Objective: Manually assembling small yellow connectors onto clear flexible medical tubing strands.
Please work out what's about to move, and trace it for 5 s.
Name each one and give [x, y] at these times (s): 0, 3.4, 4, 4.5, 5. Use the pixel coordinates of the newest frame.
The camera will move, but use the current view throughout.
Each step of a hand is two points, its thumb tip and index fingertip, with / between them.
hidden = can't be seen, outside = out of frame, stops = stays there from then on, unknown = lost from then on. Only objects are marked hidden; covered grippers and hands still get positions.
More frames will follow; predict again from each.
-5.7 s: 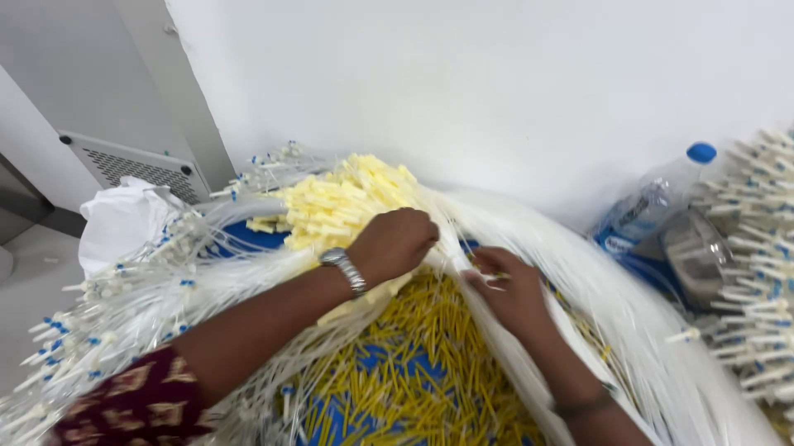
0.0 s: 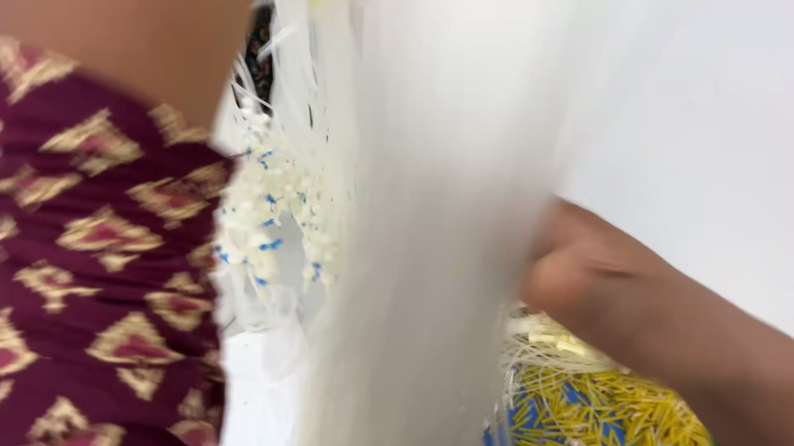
clear tubing bundle with yellow connectors: [434, 211] [109, 359] [109, 359] hidden hidden
left hand: [288, 422]/[303, 429] outside [321, 311]/[319, 298] [693, 207]/[686, 201] [724, 226]/[725, 220]

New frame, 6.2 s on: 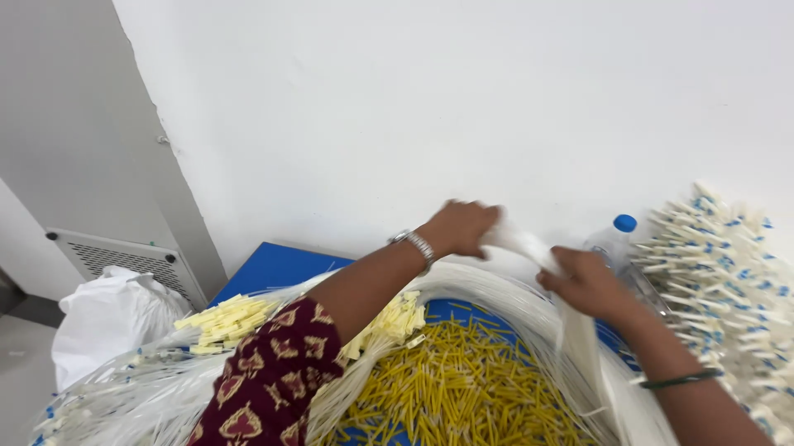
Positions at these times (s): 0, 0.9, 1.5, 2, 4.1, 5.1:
clear tubing bundle with bare ends: [524, 244] [462, 178] [577, 236] [522, 155] [495, 262] [557, 275]
left hand: [483, 260]/[494, 223] [383, 119]/[385, 114] [549, 215]/[551, 197] [457, 118]/[460, 107] [503, 254]/[506, 254] [570, 335]/[574, 338]
right hand: [540, 280]/[553, 276] outside [698, 415]/[732, 313] [636, 400]/[637, 401] outside [555, 412]/[513, 390]

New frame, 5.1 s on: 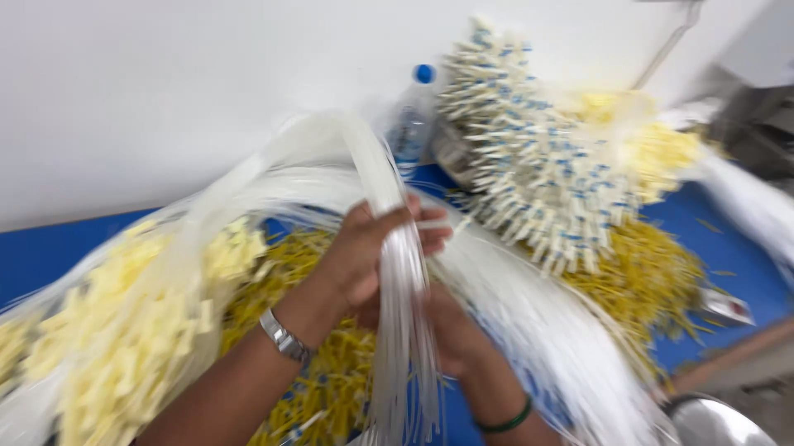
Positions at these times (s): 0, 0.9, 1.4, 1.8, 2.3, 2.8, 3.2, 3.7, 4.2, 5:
clear tubing bundle with bare ends: [360, 142] [417, 233] [468, 201] [449, 219] [398, 221] [438, 216] [433, 225] [431, 225] [390, 236] [384, 240]
left hand: [406, 205]/[413, 206] outside/[380, 421] [447, 425]/[434, 370] outside outside [430, 427]/[429, 414] outside outside outside outside/[434, 429]
right hand: [418, 289]/[379, 288] [537, 406]/[533, 400] [477, 407]/[472, 393] outside [570, 414]/[564, 414] [530, 429]/[513, 420] [543, 421]/[524, 423] [548, 441]/[534, 433] outside [542, 442]/[514, 433]

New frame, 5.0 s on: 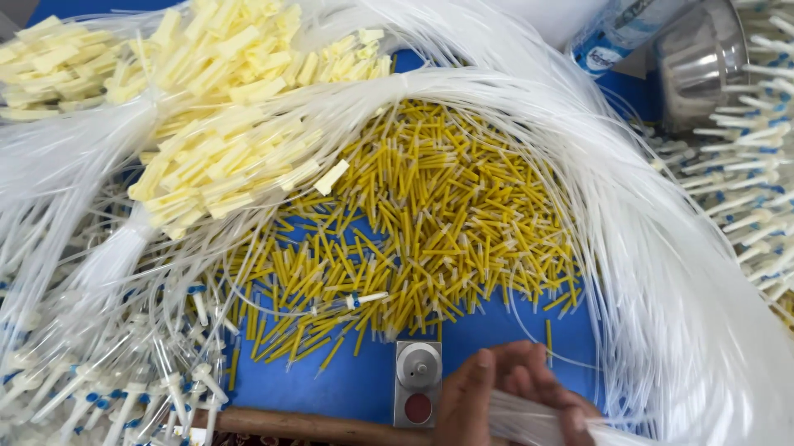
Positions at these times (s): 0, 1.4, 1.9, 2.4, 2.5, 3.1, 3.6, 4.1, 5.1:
clear tubing bundle with bare ends: [552, 130] [553, 123] [544, 118] [533, 125] stops
left hand: [480, 354]/[523, 354] outside/[502, 439] [519, 429]/[518, 404] [515, 426]/[521, 414] [499, 416]/[501, 403] [525, 441]/[528, 418] [499, 418]/[500, 402] [521, 445]/[524, 425] [538, 434]/[540, 425]
right hand: [591, 410]/[563, 386] [605, 402]/[572, 385] [598, 420]/[569, 396] [598, 422]/[575, 406] [612, 420]/[588, 406] [587, 419]/[550, 379] [620, 425]/[596, 410] [618, 427]/[595, 408] [592, 416]/[566, 401]

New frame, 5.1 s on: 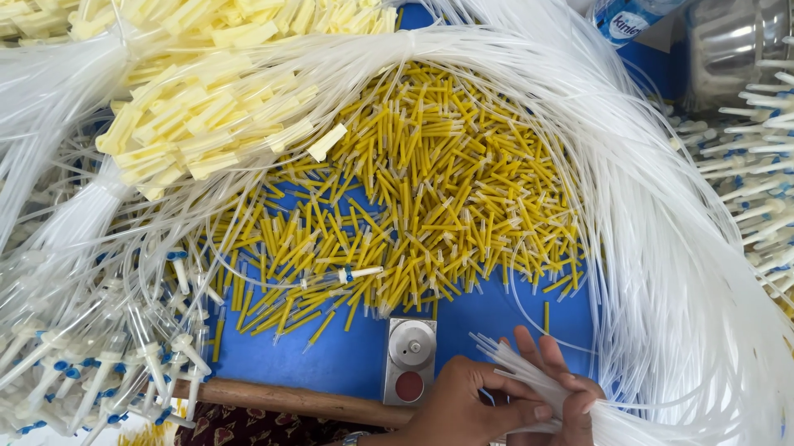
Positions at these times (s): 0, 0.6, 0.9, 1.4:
left hand: [539, 418]/[540, 408] [469, 386]/[453, 342] [496, 402]/[489, 370] [514, 376]/[492, 394]
right hand: [591, 401]/[566, 385] [553, 382]/[557, 352] [521, 389]/[507, 370] [599, 413]/[571, 356]

